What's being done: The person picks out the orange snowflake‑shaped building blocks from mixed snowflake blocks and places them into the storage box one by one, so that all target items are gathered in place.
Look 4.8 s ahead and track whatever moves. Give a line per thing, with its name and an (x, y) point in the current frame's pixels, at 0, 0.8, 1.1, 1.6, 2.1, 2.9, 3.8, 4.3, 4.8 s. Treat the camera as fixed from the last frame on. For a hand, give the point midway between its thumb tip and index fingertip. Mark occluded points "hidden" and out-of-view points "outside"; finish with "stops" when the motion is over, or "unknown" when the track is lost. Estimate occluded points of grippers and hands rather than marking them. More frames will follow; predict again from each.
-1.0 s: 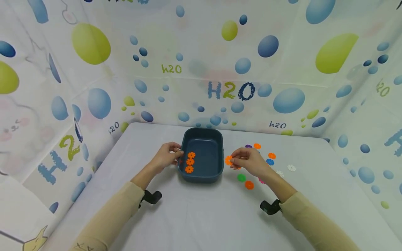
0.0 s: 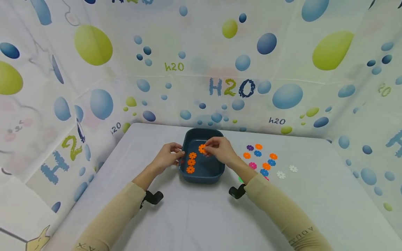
orange snowflake block: (202, 149) (196, 148) stops
right hand: (199, 147) (193, 146) (193, 146) (194, 146) (195, 144) (207, 152) (255, 152) (272, 149) (269, 154)

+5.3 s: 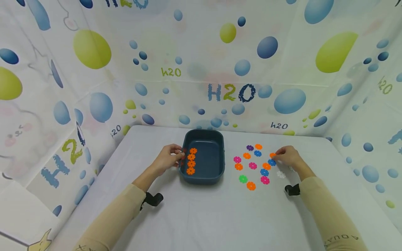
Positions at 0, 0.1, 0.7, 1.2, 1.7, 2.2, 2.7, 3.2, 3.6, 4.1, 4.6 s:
orange snowflake block: (273, 155) (273, 155) (271, 150) (252, 142) (234, 143) (212, 139) (199, 136) (196, 143) stops
right hand: (270, 156) (270, 155) (267, 148) (249, 141) (231, 142) (208, 137) (195, 135) (193, 141) (192, 143) (193, 139) (200, 136)

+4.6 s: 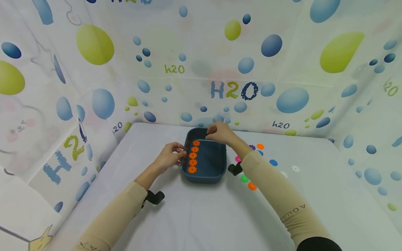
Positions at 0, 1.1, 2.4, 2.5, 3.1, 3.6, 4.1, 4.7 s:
orange snowflake block: (268, 166) (268, 166) (268, 159) (269, 159) (264, 152) (239, 156) (220, 161) (208, 161)
right hand: (202, 135) (259, 159) (266, 159) (266, 159) (261, 151) (237, 155) (217, 159) (205, 159)

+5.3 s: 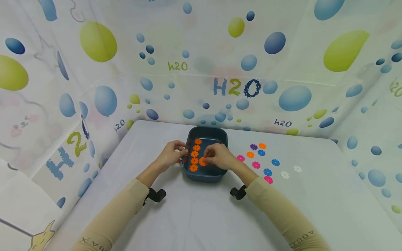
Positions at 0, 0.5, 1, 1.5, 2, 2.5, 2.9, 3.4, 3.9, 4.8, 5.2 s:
right hand: (199, 160) (198, 164) (199, 165) (200, 162) (214, 150) (242, 148) (260, 148) (262, 149) (260, 146) (264, 142) (266, 142)

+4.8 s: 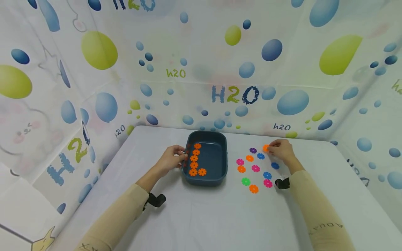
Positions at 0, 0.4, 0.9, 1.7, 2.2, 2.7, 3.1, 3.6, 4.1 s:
orange snowflake block: (266, 149) (268, 148) (259, 153) (243, 159) (230, 159) (214, 158) (205, 161) (206, 164) (205, 166)
right hand: (264, 147) (265, 147) (257, 151) (240, 158) (227, 158) (211, 157) (202, 159) (202, 163) (202, 165)

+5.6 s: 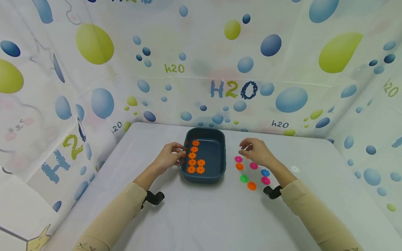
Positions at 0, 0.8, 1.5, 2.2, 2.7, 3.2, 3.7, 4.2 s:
orange snowflake block: hidden (247, 155) (247, 154) (242, 149) (220, 152) (205, 151) (201, 152) (201, 154)
right hand: (234, 149) (244, 154) (245, 154) (240, 149) (217, 151) (202, 149) (199, 151) (199, 152)

